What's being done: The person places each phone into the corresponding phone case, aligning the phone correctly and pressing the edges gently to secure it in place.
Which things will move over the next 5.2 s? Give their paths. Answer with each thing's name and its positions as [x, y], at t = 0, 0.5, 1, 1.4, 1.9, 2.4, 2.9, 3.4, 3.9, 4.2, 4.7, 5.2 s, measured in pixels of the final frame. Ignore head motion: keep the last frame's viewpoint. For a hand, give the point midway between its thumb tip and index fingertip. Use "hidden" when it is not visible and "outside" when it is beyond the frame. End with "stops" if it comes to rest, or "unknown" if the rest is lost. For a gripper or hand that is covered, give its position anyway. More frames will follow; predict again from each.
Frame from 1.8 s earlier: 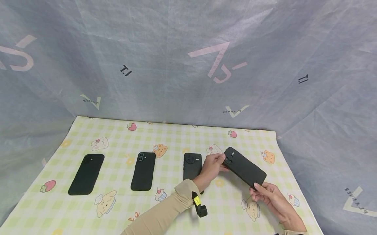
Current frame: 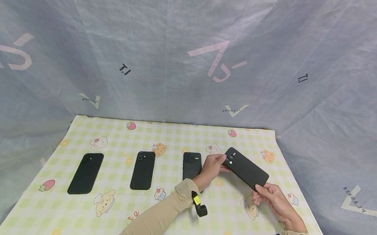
black phone case: [246, 169] [246, 168] [246, 168] [247, 169] [246, 169] [246, 170] [245, 171] [245, 175] [245, 181] [245, 180] [246, 175] [244, 173]
left hand: [228, 157] [228, 156] [228, 157] [228, 158] [229, 157] [230, 157] [230, 158] [231, 158] [233, 160] [233, 160] [237, 169] [240, 175]
right hand: [255, 191] [254, 189] [255, 189] [255, 189] [255, 189] [255, 189] [253, 192] [257, 181] [252, 184] [252, 183] [251, 180] [249, 177]

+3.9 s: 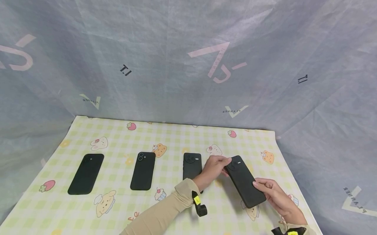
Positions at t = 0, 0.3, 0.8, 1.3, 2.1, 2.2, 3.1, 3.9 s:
black phone case: [245, 181] [245, 181] [246, 175] [244, 174] [243, 173] [243, 173] [240, 175] [240, 176]
left hand: [233, 161] [233, 160] [237, 169] [240, 176] [239, 172] [238, 172] [234, 173] [235, 175]
right hand: [252, 184] [252, 184] [251, 180] [249, 178] [250, 175] [250, 175] [248, 178] [248, 180]

